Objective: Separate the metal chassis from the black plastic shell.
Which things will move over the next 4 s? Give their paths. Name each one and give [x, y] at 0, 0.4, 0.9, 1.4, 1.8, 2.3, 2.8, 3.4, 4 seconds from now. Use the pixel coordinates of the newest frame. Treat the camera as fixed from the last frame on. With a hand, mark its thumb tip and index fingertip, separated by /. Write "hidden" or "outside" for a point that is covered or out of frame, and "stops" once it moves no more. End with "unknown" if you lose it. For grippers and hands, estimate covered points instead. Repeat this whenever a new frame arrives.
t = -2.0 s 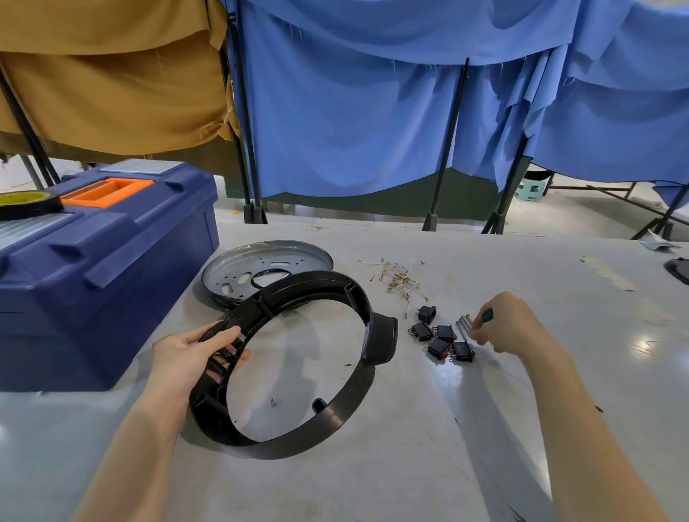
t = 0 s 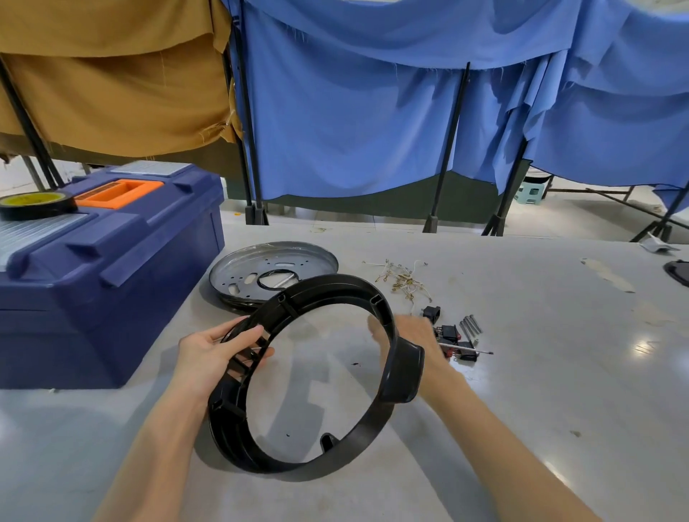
black plastic ring shell: [309, 376] [319, 383] [322, 387] [325, 387] [349, 372] [377, 326] [355, 282] [348, 278] [338, 277]
green-handled screwdriver: [436, 343] [526, 336] [538, 350] [442, 325] [447, 326] [499, 333] [485, 331] [478, 333] [467, 335]
small silver screw: hidden hidden hidden hidden hidden hidden [318, 290] [286, 258] [279, 255]
left hand: [262, 332]/[254, 318] [270, 336]/[264, 320] [272, 335]/[269, 321] [273, 335]/[269, 320] [273, 308]/[276, 304] [367, 345]/[364, 306] [334, 243]/[314, 275] [287, 218]/[293, 252] [277, 228]/[291, 257]
right hand: [372, 337]/[378, 342] [482, 316]/[469, 315] [491, 323]/[481, 322] [355, 309]/[380, 319] [397, 299]/[411, 317] [446, 309]/[467, 321] [433, 255]/[421, 288] [418, 300]/[417, 267] [417, 288]/[407, 276]

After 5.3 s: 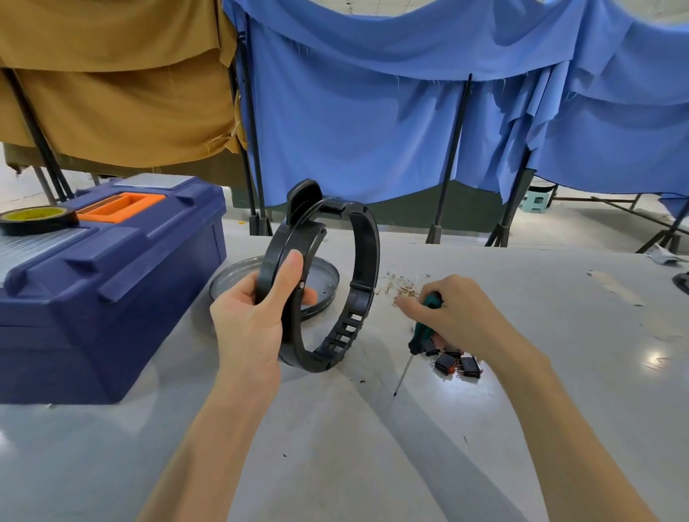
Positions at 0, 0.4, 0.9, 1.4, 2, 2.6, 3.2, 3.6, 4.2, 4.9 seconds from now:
black plastic ring shell: [320, 280] [315, 279] [315, 276] [316, 275] [342, 273] [361, 272] [353, 257] [338, 263] [336, 272] [336, 273]
green-handled screwdriver: [417, 342] [439, 371] [406, 291] [391, 293] [405, 310] [430, 341] [422, 341] [414, 346] [550, 372] [559, 375]
small silver screw: [300, 285] [304, 292] [307, 282] [312, 283] hidden hidden hidden [367, 290] [482, 346] [484, 357]
left hand: [296, 254]/[304, 267] [294, 265]/[298, 272] [290, 254]/[300, 270] [296, 255]/[302, 268] [335, 253]/[340, 259] [395, 256]/[378, 274] [389, 243]/[373, 254] [364, 244]/[350, 255] [375, 264]/[358, 282] [370, 262]/[354, 278]
right hand: [393, 300]/[422, 321] [444, 381]/[450, 376] [416, 297]/[411, 297] [402, 300]/[398, 299] [411, 320]/[399, 313] [389, 295]/[381, 319] [385, 285]/[368, 302] [370, 298]/[361, 317] [495, 349]/[499, 364] [496, 365]/[511, 379]

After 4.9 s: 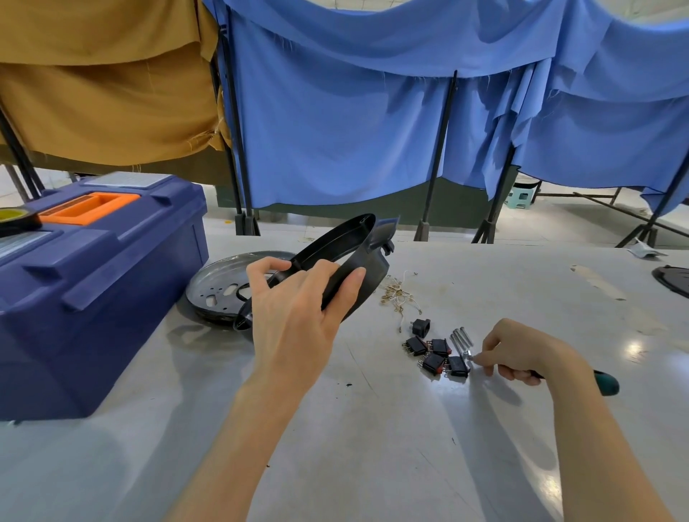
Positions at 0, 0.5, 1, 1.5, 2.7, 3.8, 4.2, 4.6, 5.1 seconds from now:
black plastic ring shell: [318, 276] [319, 274] [320, 273] [339, 279] [304, 361] [295, 297] [301, 298] [305, 288] [311, 285]
green-handled screwdriver: [545, 372] [547, 367] [540, 341] [451, 351] [420, 330] [418, 328] [391, 351] [378, 349] [390, 324]
small silver screw: [470, 357] [478, 351] [485, 344] stops
small silver screw: hidden hidden hidden hidden [370, 278] [319, 221] [323, 233] [331, 237] [346, 244]
left hand: [352, 263]/[337, 280] [345, 256]/[333, 271] [337, 252]/[328, 267] [262, 226]/[287, 255] [310, 285]/[317, 276] [322, 229]/[284, 200] [324, 239]/[291, 206] [324, 243]/[294, 210] [331, 253]/[305, 219]
right hand: [483, 364]/[498, 378] [492, 366]/[494, 374] [485, 321]/[497, 349] [385, 308]/[390, 301] [365, 297]/[376, 307] [406, 243]/[381, 282] [368, 275]/[352, 316] [380, 286]/[353, 320] [363, 262]/[338, 274]

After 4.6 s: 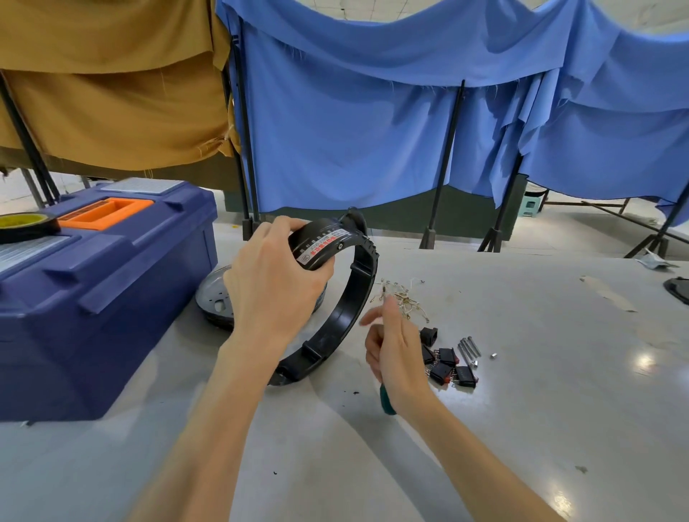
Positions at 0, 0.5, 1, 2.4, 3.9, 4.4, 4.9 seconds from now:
black plastic ring shell: [315, 296] [321, 292] [324, 294] [339, 300] stops
green-handled screwdriver: [386, 357] [400, 333] [404, 335] [441, 340] [436, 339] [433, 335] [429, 337]
small silver screw: [341, 245] [356, 253] [357, 257] hidden hidden hidden [384, 282]
left hand: [335, 251]/[305, 218] [342, 261]/[316, 228] [348, 262]/[321, 230] [399, 285]/[390, 239] [392, 284]/[379, 235] [392, 284]/[379, 238] [385, 286]/[387, 247]
right hand: [389, 295]/[361, 328] [373, 271]/[348, 283] [373, 275]/[349, 292] [396, 277]/[384, 313] [390, 275]/[382, 316] [391, 276]/[382, 310] [388, 292]/[395, 327]

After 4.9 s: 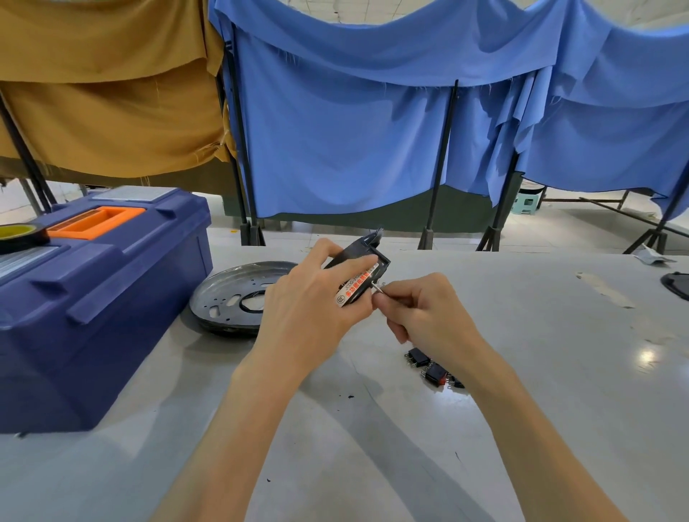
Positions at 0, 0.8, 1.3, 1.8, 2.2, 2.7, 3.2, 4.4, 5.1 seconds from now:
black plastic ring shell: [328, 301] [325, 311] [330, 312] [330, 311] [333, 312] [329, 310] [324, 309] [293, 301] [310, 315]
green-handled screwdriver: [420, 339] [405, 346] [408, 347] [409, 343] [409, 343] [409, 343] [413, 348] [439, 339] [529, 369]
small silver screw: [374, 285] hidden hidden hidden hidden hidden hidden [392, 272] [462, 339]
left hand: [375, 288]/[376, 250] [368, 307]/[378, 272] [367, 311]/[380, 270] [363, 307]/[376, 267] [374, 312]/[386, 273] [366, 308]/[378, 268] [367, 305]/[375, 262] [327, 281]/[335, 239] [352, 301]/[357, 258]
right hand: [378, 295]/[384, 330] [363, 287]/[363, 330] [362, 290]/[382, 333] [356, 288]/[383, 332] [362, 288]/[362, 319] [362, 286]/[375, 328] [365, 290]/[345, 303] [396, 279]/[394, 322] [468, 340]/[488, 365]

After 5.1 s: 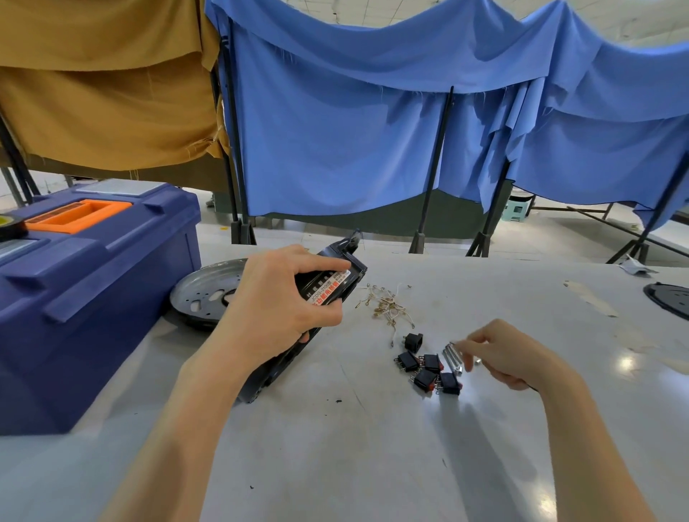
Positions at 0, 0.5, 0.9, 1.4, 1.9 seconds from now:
black plastic ring shell: [299, 319] [301, 320] [310, 323] [330, 382] [294, 404]
green-handled screwdriver: [517, 377] [539, 391] [542, 384] [457, 369] [425, 411]
small silver screw: [452, 344] [464, 369] stops
left hand: [343, 305]/[349, 262] [348, 304]/[352, 261] [374, 325]/[374, 277] [418, 431]/[433, 372] [379, 451]/[369, 418]
right hand: [458, 346]/[477, 372] [474, 373]/[503, 395] [460, 353]/[492, 383] [402, 331]/[410, 338] [380, 350]/[408, 368]

